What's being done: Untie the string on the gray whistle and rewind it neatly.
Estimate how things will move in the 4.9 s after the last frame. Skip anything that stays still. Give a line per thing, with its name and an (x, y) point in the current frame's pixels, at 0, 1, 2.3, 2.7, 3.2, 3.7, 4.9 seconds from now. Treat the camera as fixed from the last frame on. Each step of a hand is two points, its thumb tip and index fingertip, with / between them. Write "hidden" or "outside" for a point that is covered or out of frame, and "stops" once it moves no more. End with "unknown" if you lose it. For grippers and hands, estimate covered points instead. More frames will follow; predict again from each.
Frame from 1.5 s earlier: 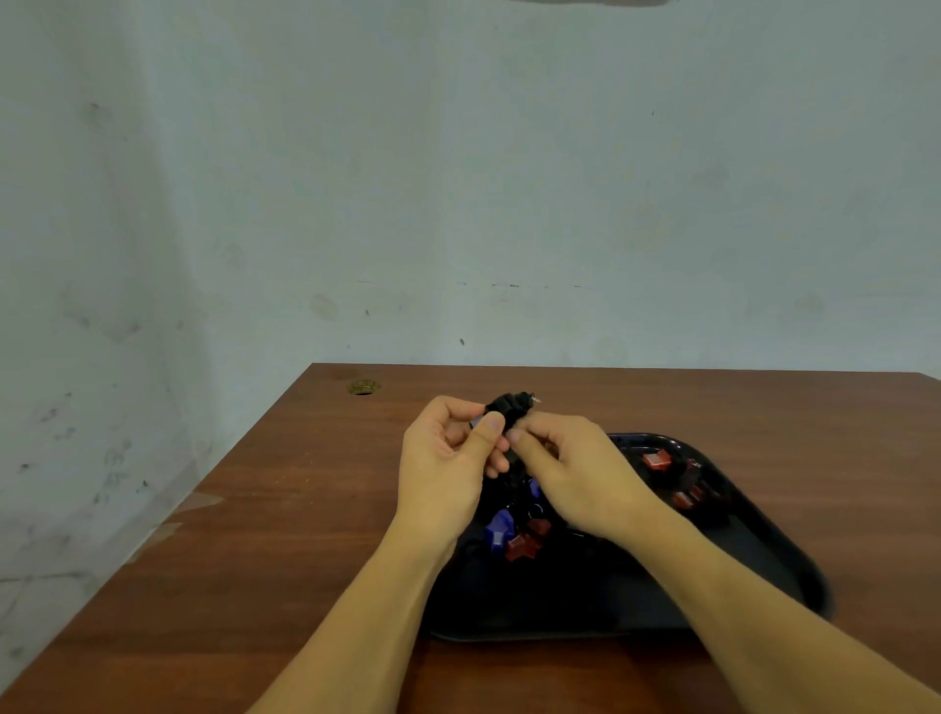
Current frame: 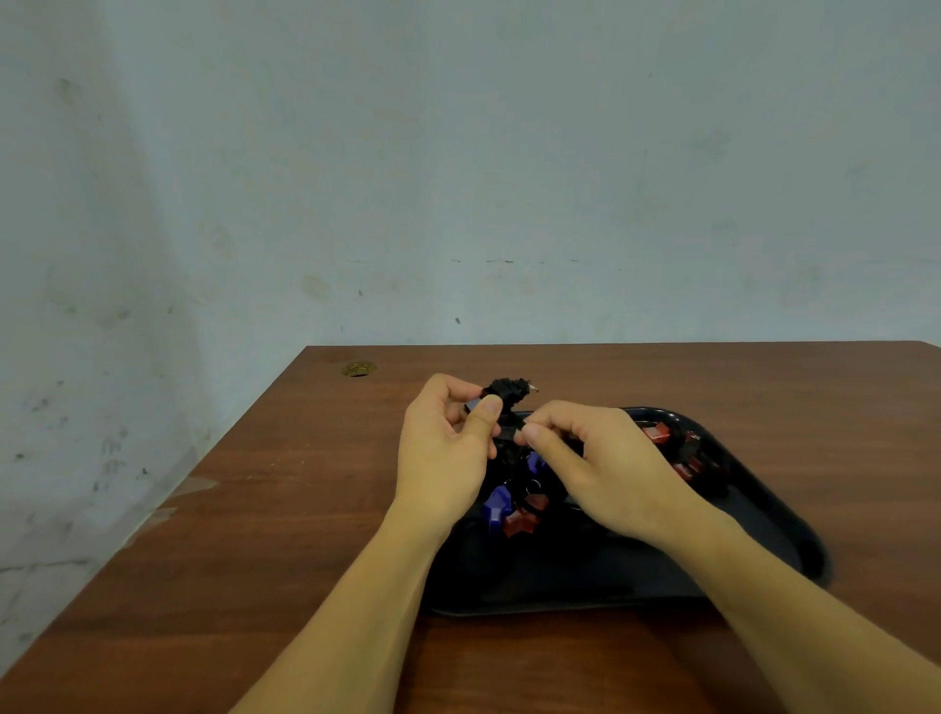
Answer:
gray whistle with black string: (500, 396) (549, 427) (531, 403) (531, 402) (538, 419) (532, 426) (551, 440)
left hand: (489, 398)/(483, 401) (547, 431)/(551, 422) (533, 415)/(547, 373) (534, 417)/(545, 382) (541, 430)/(553, 393) (538, 437)/(542, 390) (564, 463)/(543, 437)
right hand: (527, 426)/(511, 438) (532, 371)/(542, 416) (539, 370)/(526, 386) (539, 394)/(532, 392) (545, 398)/(533, 395) (548, 403)/(529, 395) (568, 430)/(556, 410)

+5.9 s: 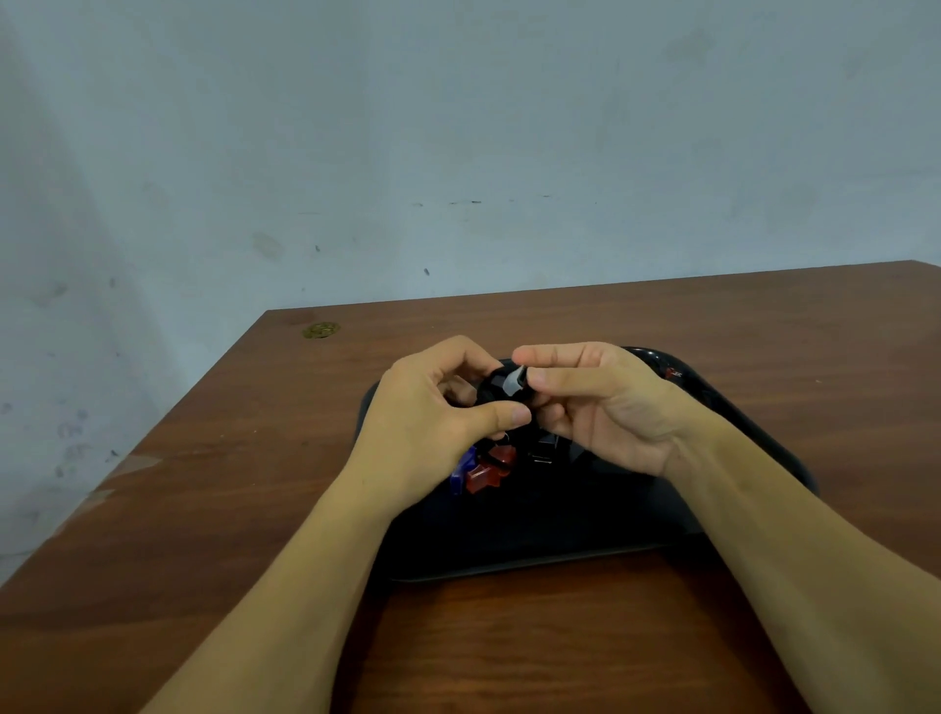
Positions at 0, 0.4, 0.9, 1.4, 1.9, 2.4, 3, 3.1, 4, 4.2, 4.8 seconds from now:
gray whistle with black string: (507, 387) (484, 380) (495, 387) (512, 397) (512, 396) (480, 391) (513, 359) (512, 355) (489, 343) (495, 358) (514, 351)
left hand: (525, 414)/(506, 385) (478, 351)/(468, 338) unknown
right hand: (530, 386)/(509, 364) (532, 389)/(539, 367) unknown

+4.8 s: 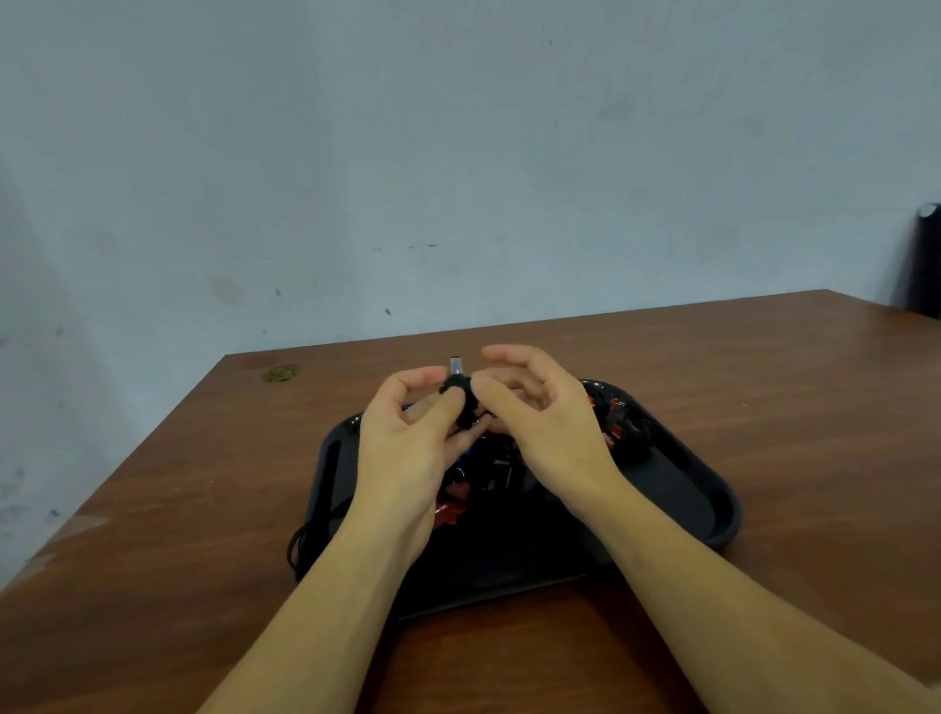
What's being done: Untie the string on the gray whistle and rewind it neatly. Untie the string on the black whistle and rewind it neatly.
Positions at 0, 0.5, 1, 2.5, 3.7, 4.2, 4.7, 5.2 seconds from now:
gray whistle with black string: (459, 390) (527, 370) (653, 476) (640, 489) stops
black whistle with black string: (501, 473) (501, 473) hidden (484, 379) (353, 252) (426, 354) (508, 389) (497, 350)
left hand: (459, 391)/(450, 372) (534, 385)/(521, 342) (543, 441)/(549, 446) (479, 390)/(469, 337) (362, 278)/(354, 274) (424, 374)/(425, 343) (495, 415)/(488, 380) (482, 389)/(493, 381)
right hand: (476, 381)/(479, 355) (541, 356)/(517, 355) (648, 487)/(641, 464) (502, 391)/(494, 388) (501, 395)/(496, 454) (563, 274)/(620, 323) (510, 302)/(482, 322) (490, 334)/(488, 371)

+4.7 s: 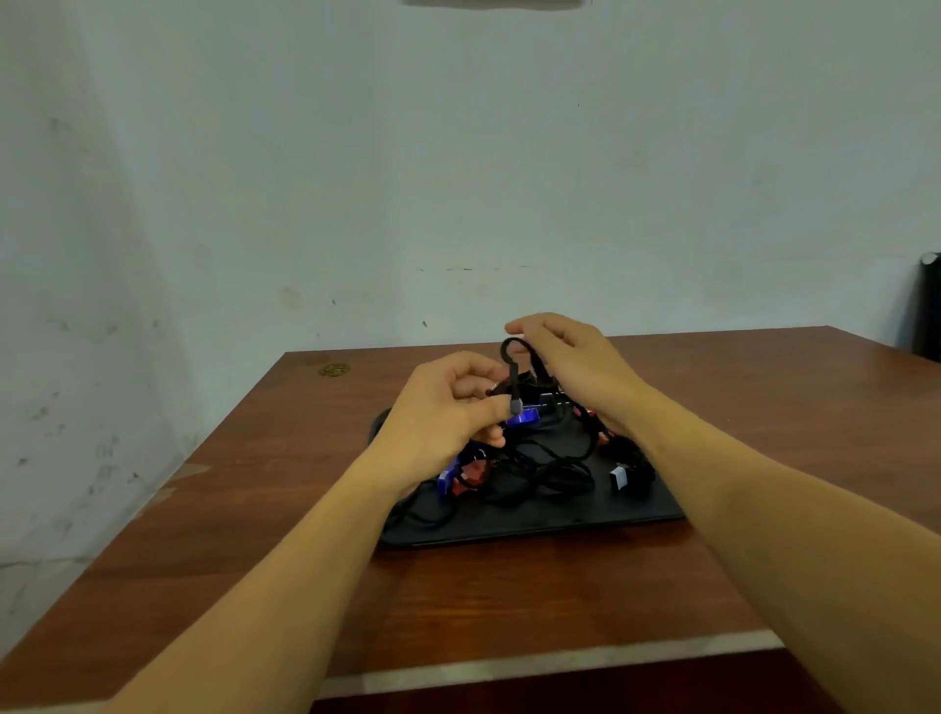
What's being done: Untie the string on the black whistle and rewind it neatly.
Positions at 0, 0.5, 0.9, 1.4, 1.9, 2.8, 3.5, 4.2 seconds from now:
black whistle with black string: (522, 389) (515, 358) (485, 362) (476, 403) (504, 407) (484, 411) (499, 405) (491, 410)
left hand: (511, 403)/(508, 378) (503, 383)/(511, 378) (477, 377)/(470, 367) (463, 407)/(469, 391) (489, 422)/(488, 404) (469, 420)/(481, 406) (475, 405)/(490, 393) (497, 417)/(474, 431)
right hand: (527, 324)/(506, 337) (511, 347)/(507, 373) (511, 369)/(497, 386) (478, 391)/(488, 402) (492, 384)/(504, 407) (472, 387)/(485, 400) (489, 368)/(500, 394) (479, 378)/(488, 401)

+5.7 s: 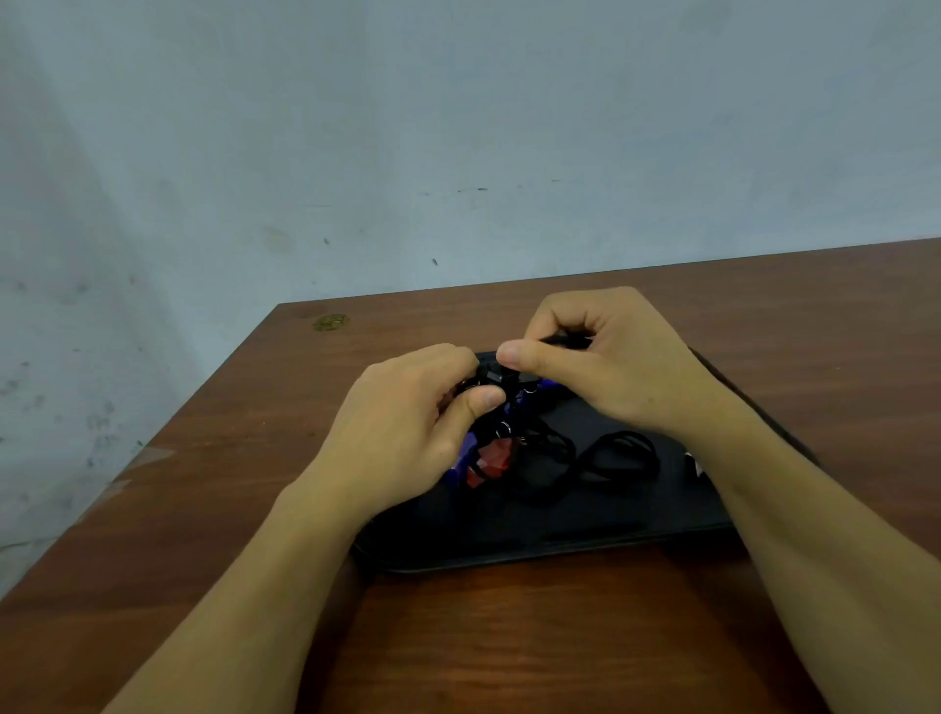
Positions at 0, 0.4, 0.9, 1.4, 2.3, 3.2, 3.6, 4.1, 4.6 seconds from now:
black whistle with black string: (497, 378) (537, 404) (490, 348) (472, 325) (501, 334) (508, 386) (538, 391) (460, 327) (469, 344)
left hand: (498, 380)/(458, 404) (551, 411)/(528, 432) (481, 343)/(496, 394) (455, 329)/(475, 380) (480, 338)/(494, 393) (503, 391)/(485, 416) (519, 394)/(505, 434) (448, 330)/(462, 377) (456, 346)/(444, 394)
right hand: (500, 346)/(523, 365) (526, 315)/(560, 353) (507, 317)/(468, 337) (548, 347)/(575, 313) (504, 330)/(483, 354) (493, 355)/(520, 376) (509, 341)/(550, 394) (480, 366)/(459, 379) (491, 347)/(496, 379)

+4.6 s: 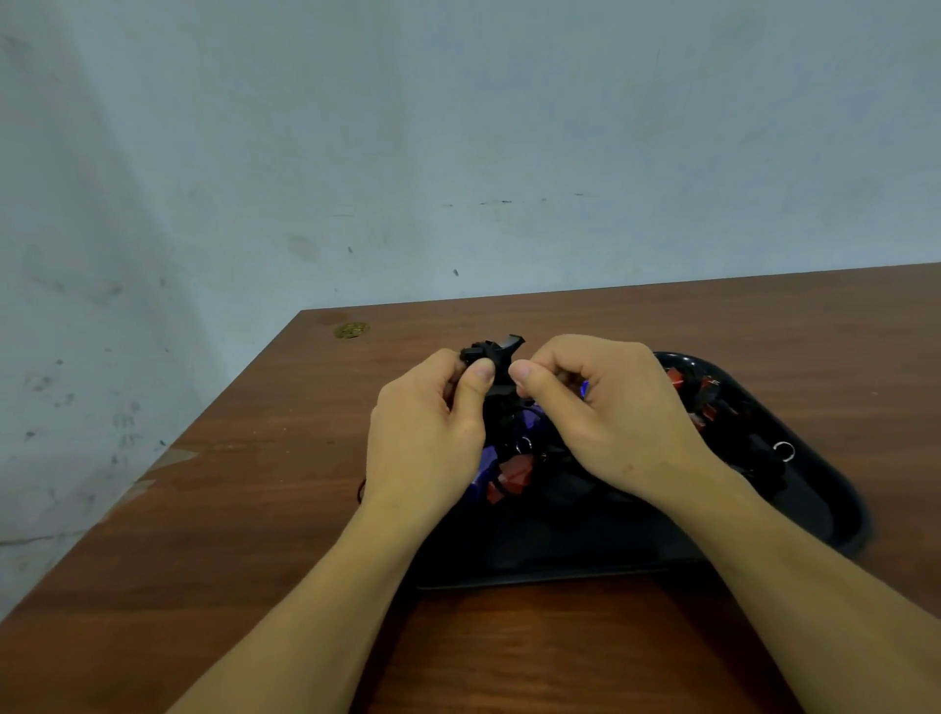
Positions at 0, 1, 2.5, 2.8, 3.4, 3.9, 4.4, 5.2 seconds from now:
black whistle with black string: (494, 358) (515, 376) (481, 369) (492, 371) (501, 370) (493, 360) (501, 354) (498, 373)
left hand: (481, 359)/(467, 407) (523, 381)/(497, 424) (488, 371)/(501, 367) (500, 369)/(507, 367) (514, 374)/(518, 364) (506, 361)/(513, 353) (510, 354)/(518, 351) (499, 377)/(520, 369)
right hand: (518, 361)/(521, 393) (530, 344)/(540, 363) (499, 380)/(490, 364) (518, 364)/(508, 364) (536, 370)/(524, 356) (537, 352)/(509, 332) (537, 334)/(513, 320) (523, 350)/(498, 329)

